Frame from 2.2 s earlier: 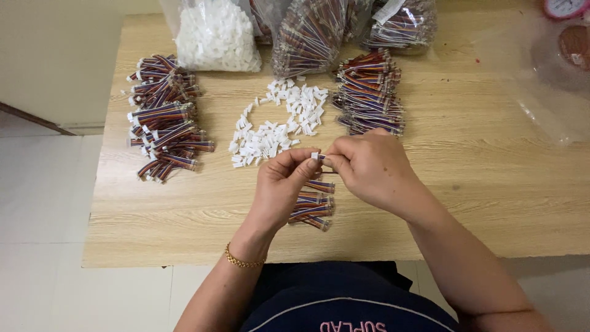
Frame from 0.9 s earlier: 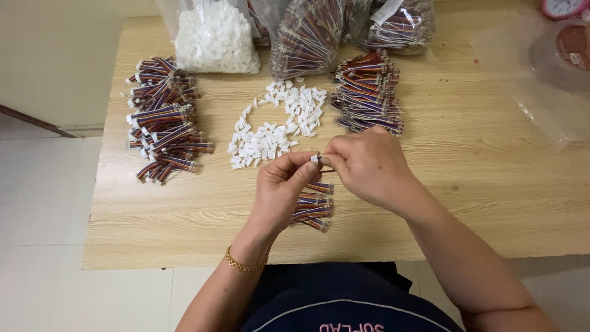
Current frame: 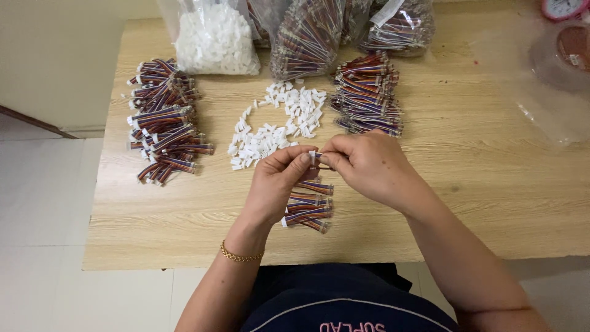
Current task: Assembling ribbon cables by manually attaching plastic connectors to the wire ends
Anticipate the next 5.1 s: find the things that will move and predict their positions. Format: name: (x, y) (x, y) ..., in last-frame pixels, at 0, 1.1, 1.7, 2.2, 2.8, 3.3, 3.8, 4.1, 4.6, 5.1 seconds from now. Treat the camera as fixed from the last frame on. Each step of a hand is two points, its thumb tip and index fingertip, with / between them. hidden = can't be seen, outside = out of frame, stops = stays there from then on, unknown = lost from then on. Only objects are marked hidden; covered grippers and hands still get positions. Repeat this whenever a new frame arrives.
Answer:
multicolored ribbon cable with white connector: (323, 159) (317, 146) (315, 139) (315, 143) (313, 141) (318, 144) (319, 146) (318, 153) stops
left hand: (309, 155)/(315, 148) (288, 140)/(294, 134) (294, 145)/(299, 145) (317, 149)/(319, 156) (292, 139)/(295, 145) (309, 149)/(311, 152) (306, 150)/(311, 153) (310, 147)/(311, 137) (299, 145)/(306, 142) (296, 147)/(305, 143)
right hand: (329, 155)/(331, 161) (349, 151)/(342, 148) (344, 143)/(338, 138) (330, 155)/(327, 140) (342, 152)/(334, 126) (318, 150)/(320, 154) (320, 152)/(322, 158) (319, 162)/(322, 166) (315, 168)/(323, 174) (319, 160)/(324, 166)

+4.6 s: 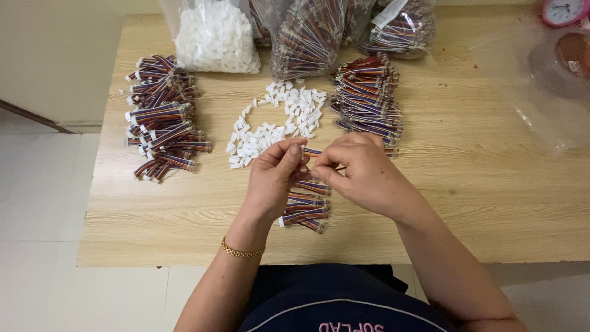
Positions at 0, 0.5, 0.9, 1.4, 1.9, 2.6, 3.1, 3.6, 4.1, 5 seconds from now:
left hand: (298, 146)/(304, 143) (294, 148)/(303, 144) (295, 147)/(305, 144) (298, 148)/(305, 139) (297, 149)/(305, 139) (290, 154)/(297, 141) (290, 157)/(301, 145) (288, 159)/(296, 145) (291, 160)/(297, 146) (295, 158)/(302, 145)
right hand: (312, 169)/(321, 175) (317, 161)/(322, 167) (320, 161)/(326, 169) (322, 157)/(329, 165) (323, 155)/(332, 165) (311, 161)/(321, 170) (310, 166)/(320, 176) (311, 165)/(321, 175) (309, 165)/(321, 175) (314, 163)/(322, 172)

